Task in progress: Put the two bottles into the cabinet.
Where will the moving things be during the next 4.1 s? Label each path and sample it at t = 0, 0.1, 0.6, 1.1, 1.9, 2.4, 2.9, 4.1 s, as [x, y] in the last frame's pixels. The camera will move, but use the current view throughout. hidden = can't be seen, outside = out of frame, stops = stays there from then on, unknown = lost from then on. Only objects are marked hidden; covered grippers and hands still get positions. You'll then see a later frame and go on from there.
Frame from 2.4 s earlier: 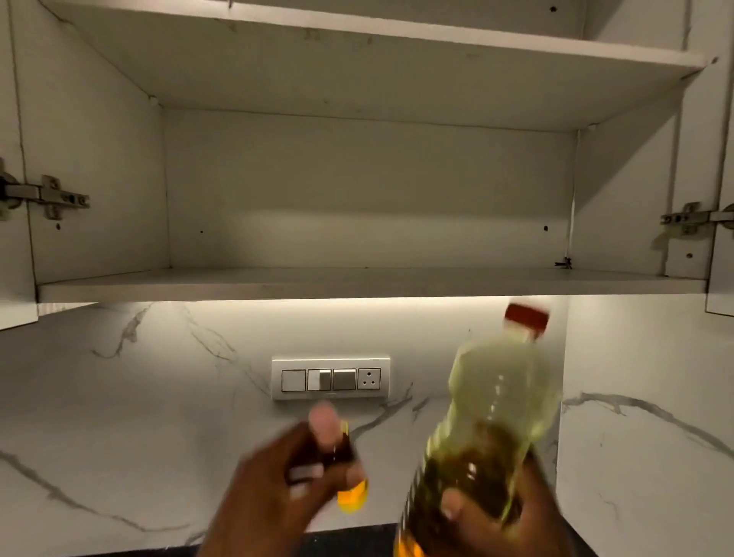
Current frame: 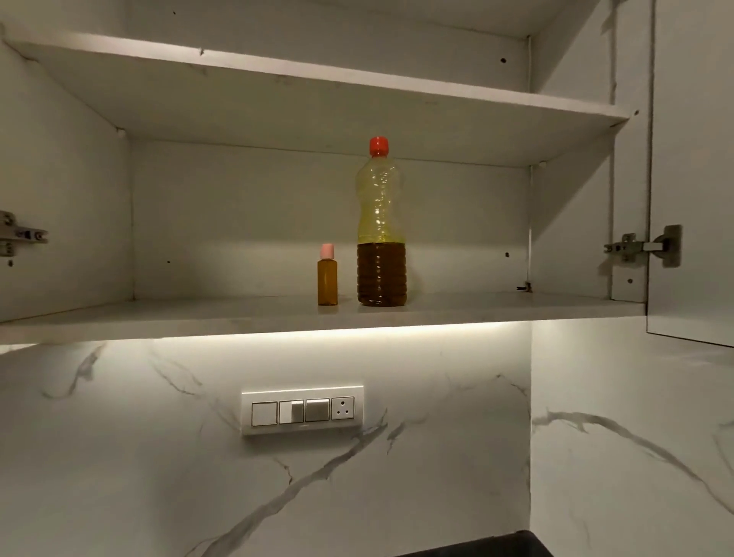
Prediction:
brown left-hinged cabinet door: hidden hidden hidden hidden hidden hidden [150, 165] [180, 187]
brown right-hinged cabinet door: [695, 161] [695, 161] [695, 161] [695, 161] [695, 161] [713, 155] outside [551, 191]

